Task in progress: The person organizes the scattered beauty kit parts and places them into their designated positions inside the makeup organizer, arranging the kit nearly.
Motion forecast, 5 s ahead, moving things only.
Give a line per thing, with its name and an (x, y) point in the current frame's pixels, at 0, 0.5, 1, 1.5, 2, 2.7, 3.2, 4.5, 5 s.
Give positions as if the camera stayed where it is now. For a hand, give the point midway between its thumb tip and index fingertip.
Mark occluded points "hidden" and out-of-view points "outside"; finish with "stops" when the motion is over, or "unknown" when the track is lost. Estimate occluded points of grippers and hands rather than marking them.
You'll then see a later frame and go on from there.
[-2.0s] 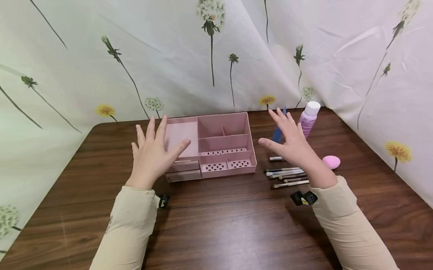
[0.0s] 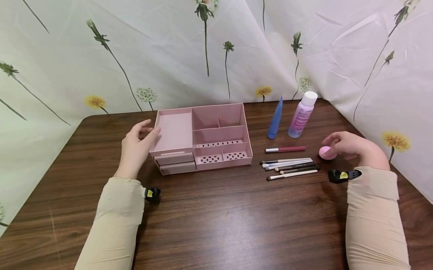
pink makeup sponge: (327, 152) (328, 151) (322, 142) (311, 136) (302, 133) (288, 128) (279, 124) (250, 134) (236, 137)
right hand: (315, 150) (316, 149) (309, 139) (298, 134) (289, 132) (276, 127) (268, 123) (239, 133) (225, 137)

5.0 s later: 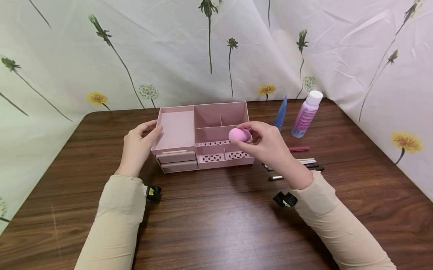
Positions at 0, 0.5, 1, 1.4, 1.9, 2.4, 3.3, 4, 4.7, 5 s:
pink makeup sponge: (239, 136) (223, 139) (213, 144) (210, 148) (210, 153) stops
right hand: (228, 136) (211, 141) (202, 146) (200, 150) (199, 154) (200, 155) (209, 147) (221, 145) (237, 142) (242, 141)

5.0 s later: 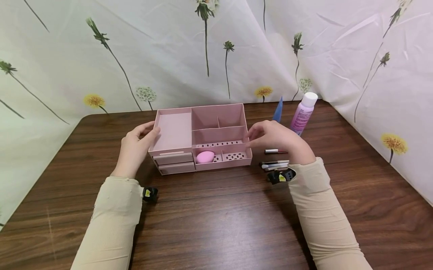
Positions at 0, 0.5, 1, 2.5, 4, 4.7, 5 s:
blue cosmetic tube: (277, 114) (277, 114) (277, 114) (276, 121) (275, 118) (271, 104) (266, 101)
right hand: (239, 142) (248, 135) (258, 126) (268, 114) (266, 113) (260, 102) (254, 99)

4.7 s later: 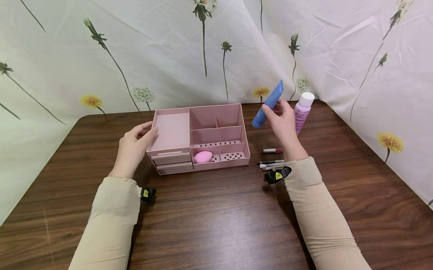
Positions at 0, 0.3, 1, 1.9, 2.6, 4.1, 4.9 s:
blue cosmetic tube: (269, 104) (264, 100) (232, 103) (211, 109) (207, 116) stops
right hand: (257, 103) (252, 99) (219, 105) (200, 110) (200, 117) (224, 133) (249, 143)

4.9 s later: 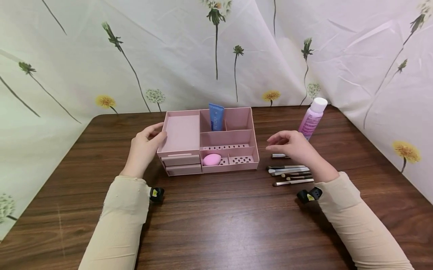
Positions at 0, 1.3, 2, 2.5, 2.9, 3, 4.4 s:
red lip pencil with silver cap: (282, 156) (287, 155) (279, 145) (269, 144) (253, 146) (250, 147) (234, 140)
right hand: (259, 146) (277, 156) (266, 147) (255, 145) (243, 146) (240, 146) (224, 140)

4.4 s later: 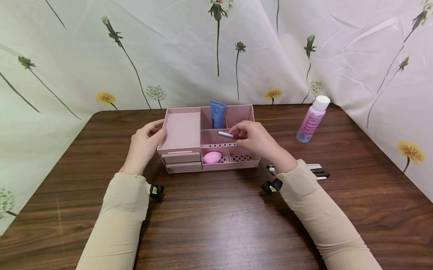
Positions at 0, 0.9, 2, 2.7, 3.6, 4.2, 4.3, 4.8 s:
red lip pencil with silver cap: (236, 137) (224, 134) (226, 138) hidden hidden hidden hidden hidden
right hand: (225, 138) (213, 136) (215, 139) (216, 133) (222, 127) (232, 127) stops

